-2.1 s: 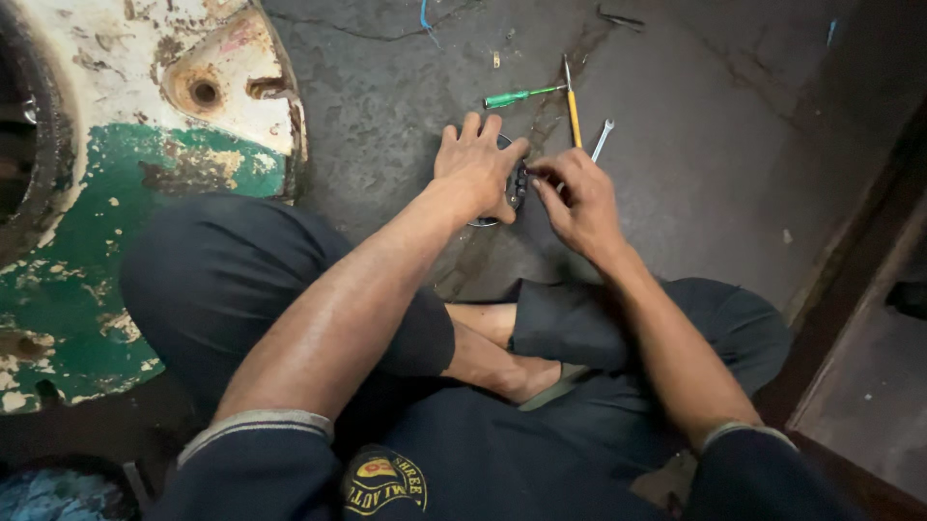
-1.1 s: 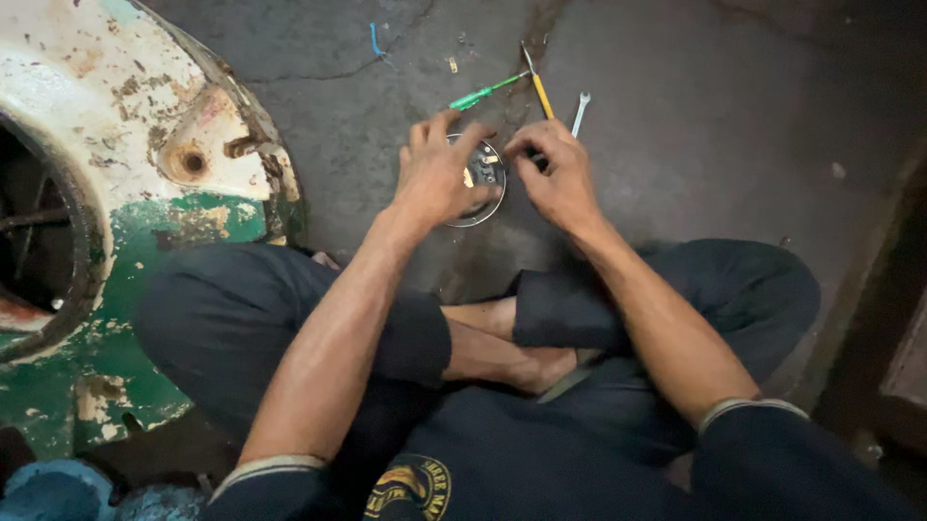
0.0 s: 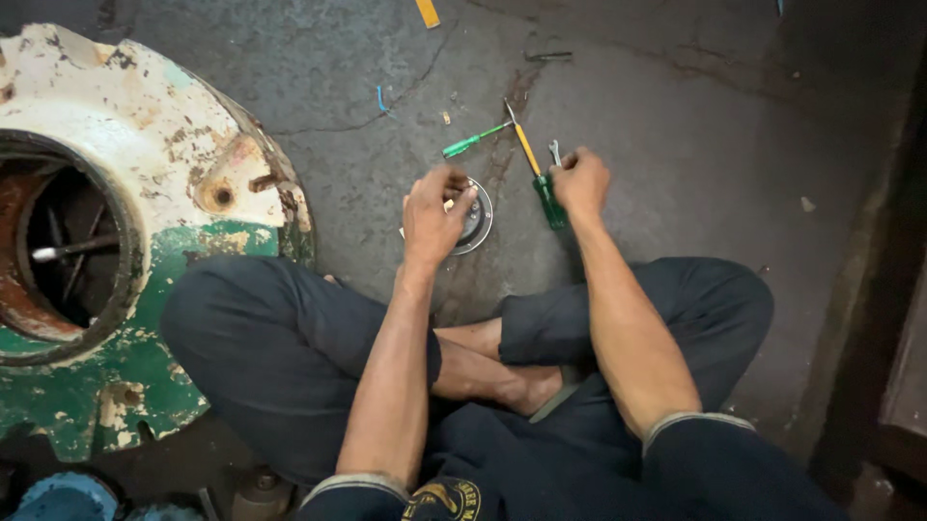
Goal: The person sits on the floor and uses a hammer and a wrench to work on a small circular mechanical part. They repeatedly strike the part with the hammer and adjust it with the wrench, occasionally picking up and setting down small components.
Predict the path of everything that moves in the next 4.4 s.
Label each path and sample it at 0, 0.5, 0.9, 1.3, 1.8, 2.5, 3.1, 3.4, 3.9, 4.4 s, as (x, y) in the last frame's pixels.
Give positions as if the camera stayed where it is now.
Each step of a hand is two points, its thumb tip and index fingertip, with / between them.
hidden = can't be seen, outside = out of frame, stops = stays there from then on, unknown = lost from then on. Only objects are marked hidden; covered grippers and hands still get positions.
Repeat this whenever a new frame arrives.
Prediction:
round black metal horn with bracket: (456, 216) (467, 216) (463, 211) (459, 214) (465, 208) (461, 201) stops
small silver wrench: (558, 162) (562, 152) (559, 146) (552, 148) (535, 153) (536, 136) (497, 177) (499, 174) (495, 163) (498, 155)
left hand: (470, 196)/(461, 183) (474, 195)/(471, 182) (473, 197)/(466, 186) (474, 197)/(466, 184) (477, 192)/(472, 173) (466, 183)/(464, 171) (487, 233)/(447, 164) (479, 234)/(459, 168) stops
right hand: (553, 166)/(567, 165) (558, 152)/(561, 152) (555, 152)/(559, 151) (551, 151)/(552, 151) (537, 157)/(537, 157) (536, 147)/(535, 147) (495, 176)/(501, 170) (492, 172)/(502, 165) (490, 171)/(496, 159) (495, 156)/(496, 146)

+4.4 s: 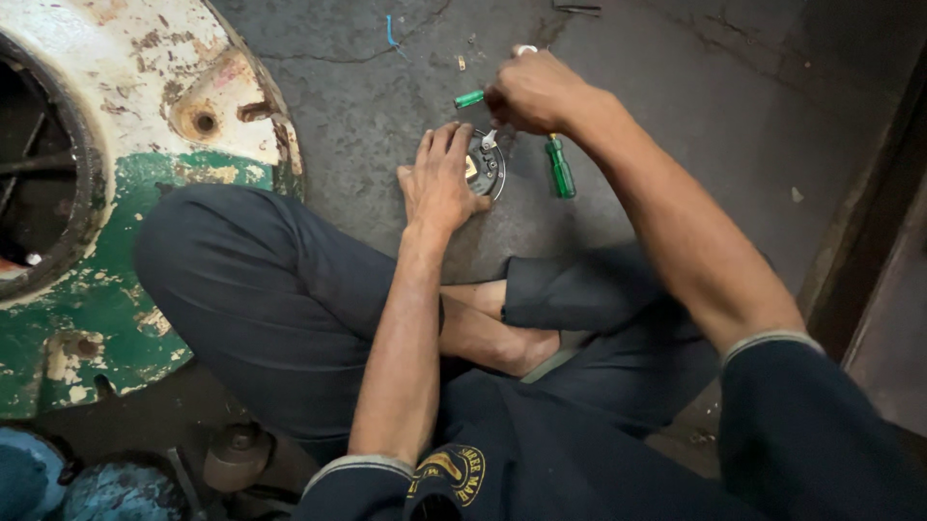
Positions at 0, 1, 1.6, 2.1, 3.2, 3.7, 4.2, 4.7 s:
round black metal horn with bracket: (468, 168) (464, 164) (461, 163) (455, 179) (449, 209) (459, 238) (463, 232) (476, 244)
small silver wrench: (501, 119) (506, 137) (504, 143) (488, 159) (510, 212) (478, 216) (473, 230) (480, 247)
left hand: (485, 206)/(467, 127) (483, 206)/(466, 126) (486, 201)/(453, 122) (488, 214)/(434, 142) (444, 184)/(443, 151) (466, 262)/(419, 203) (479, 247)/(432, 205) (470, 249)/(450, 246)
right hand: (500, 119)/(501, 108) (507, 135)/(515, 127) (499, 142)/(515, 146) (489, 157)/(495, 161) (509, 210)/(520, 216) (478, 214)/(491, 221) (465, 221)/(486, 201) (473, 237)/(497, 214)

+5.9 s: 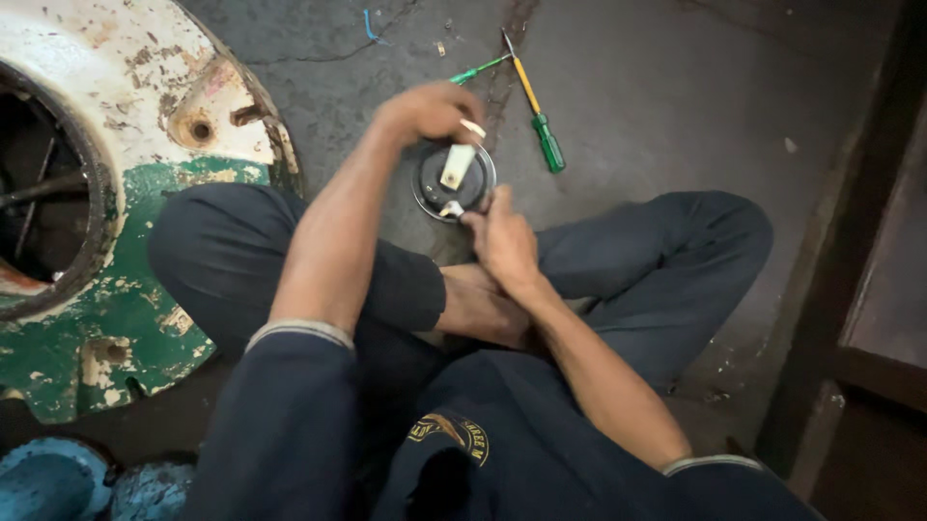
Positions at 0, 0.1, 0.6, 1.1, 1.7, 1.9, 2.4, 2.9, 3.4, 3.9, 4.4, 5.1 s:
small silver wrench: (466, 216) (490, 200) (482, 173) (467, 169) (471, 181) (461, 172) (461, 135) (492, 133) (482, 125) (478, 126) (478, 128) (485, 123)
left hand: (477, 141)/(483, 133) (438, 120)/(439, 120) (432, 221)/(424, 237) (461, 222)/(456, 238) (461, 226)/(451, 236) (463, 207)/(415, 185) (462, 194)/(433, 140) (466, 195)/(434, 135) (438, 188)/(447, 124) (481, 206)/(439, 123) (474, 198)/(435, 124) (474, 197)/(438, 121)
right hand: (467, 217)/(492, 206) (486, 195)/(513, 191) (481, 171)/(506, 165) (469, 165)/(493, 159) (469, 180)/(484, 174) (465, 181)/(473, 166) (466, 97)/(447, 130) (479, 133)/(482, 120) (476, 126)/(475, 117) (469, 131)/(480, 95) (468, 133)/(488, 120) (477, 129)/(499, 105)

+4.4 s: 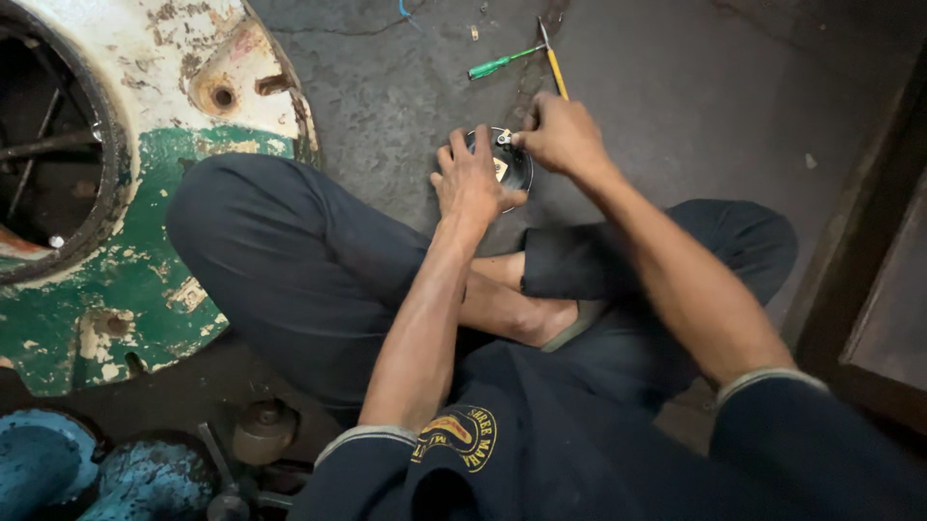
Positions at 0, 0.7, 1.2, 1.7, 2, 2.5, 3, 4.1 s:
small silver wrench: (524, 136) (530, 130) (524, 121) (519, 113) (517, 117) (521, 114) stops
right hand: (515, 140)/(535, 128) (524, 137)/(546, 114) (524, 129)/(535, 110) (521, 119)/(521, 104) (519, 125)/(520, 101) (529, 116)/(527, 100) (522, 119)/(524, 100) (522, 129)/(539, 105)

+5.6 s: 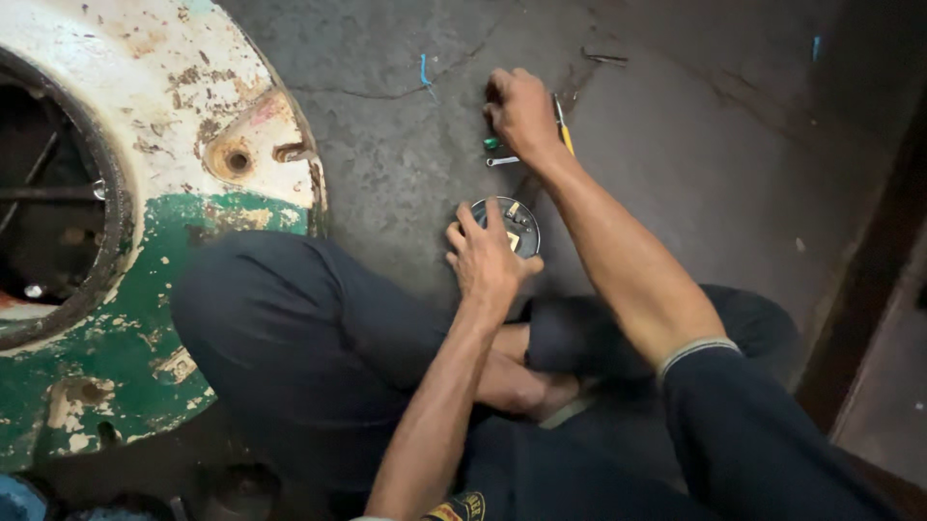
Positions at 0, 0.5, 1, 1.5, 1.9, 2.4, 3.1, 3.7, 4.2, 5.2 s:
small brass terminal tab: hidden (501, 118) (525, 217) (524, 217) (522, 215) (524, 212) stops
right hand: (491, 107)/(497, 94) (509, 129)/(503, 111) (532, 219)/(528, 212) (540, 216)/(533, 211) (541, 218)/(531, 208) (535, 214)/(529, 208) (514, 113)/(518, 98) (509, 86)/(512, 76) (509, 99)/(517, 88) (521, 212)/(528, 203)

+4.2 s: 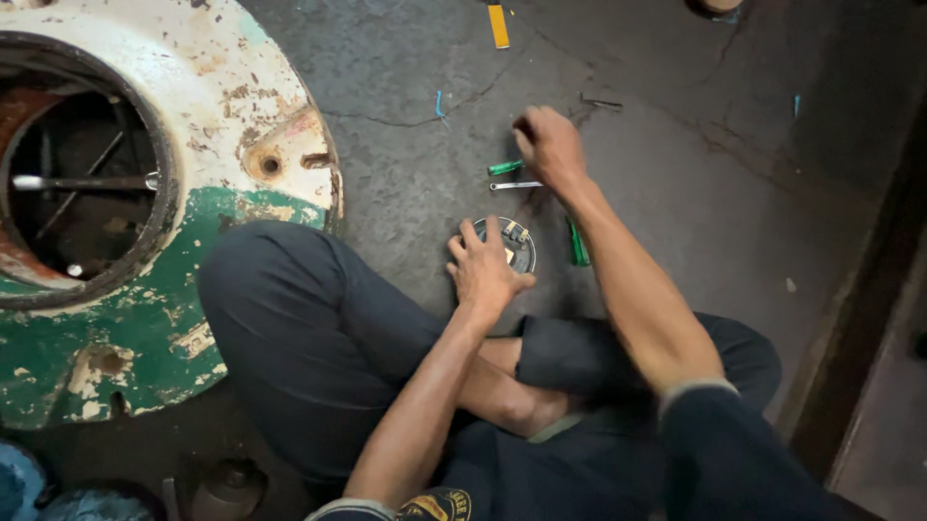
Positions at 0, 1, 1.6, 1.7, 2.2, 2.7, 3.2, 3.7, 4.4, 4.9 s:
small silver wrench: (520, 184) (520, 184) (520, 184) (520, 184) (520, 184) (520, 184) (527, 183) (545, 217) (545, 221) (544, 254)
right hand: (516, 135)/(523, 126) (521, 240)/(528, 232) (522, 238)/(532, 231) (520, 238)/(533, 231) (521, 239)/(529, 229) (540, 193)/(550, 183) (550, 186)/(552, 169) (565, 206)/(562, 210) (558, 208)/(564, 201) (560, 279)/(553, 258)

